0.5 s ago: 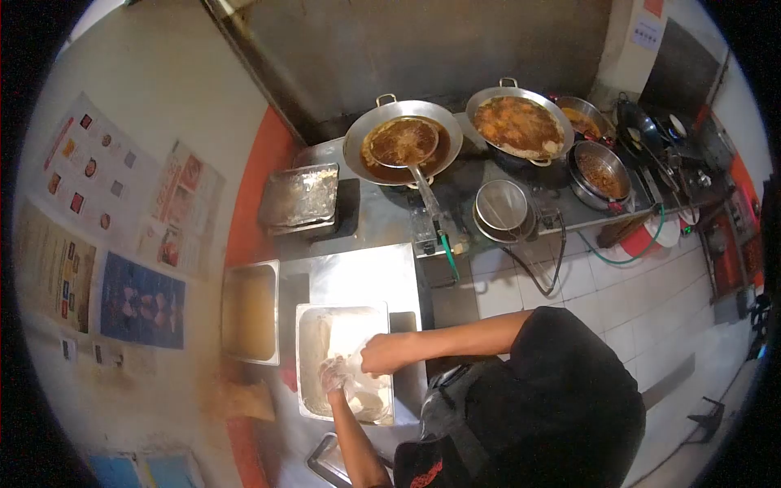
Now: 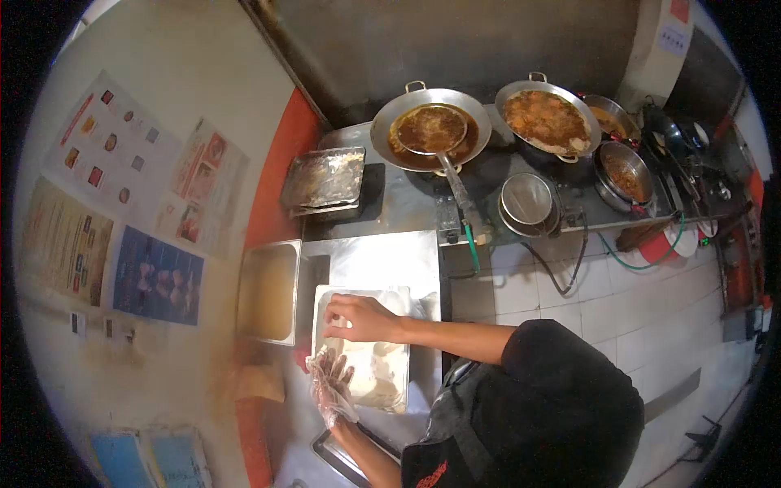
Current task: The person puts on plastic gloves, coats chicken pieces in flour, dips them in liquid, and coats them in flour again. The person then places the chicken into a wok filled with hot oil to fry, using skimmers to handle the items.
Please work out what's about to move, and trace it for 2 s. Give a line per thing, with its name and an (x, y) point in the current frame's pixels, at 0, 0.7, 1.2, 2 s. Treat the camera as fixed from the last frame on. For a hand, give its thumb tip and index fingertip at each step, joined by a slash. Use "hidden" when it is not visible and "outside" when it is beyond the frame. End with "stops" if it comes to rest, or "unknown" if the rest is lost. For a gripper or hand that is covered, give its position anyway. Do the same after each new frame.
left hand: (314, 365)/(325, 354) (313, 385)/(330, 361) (329, 385)/(328, 371) (318, 387)/(326, 362)
right hand: (330, 336)/(338, 324) (336, 335)/(338, 332) (317, 350)/(310, 337) (345, 343)/(354, 344)

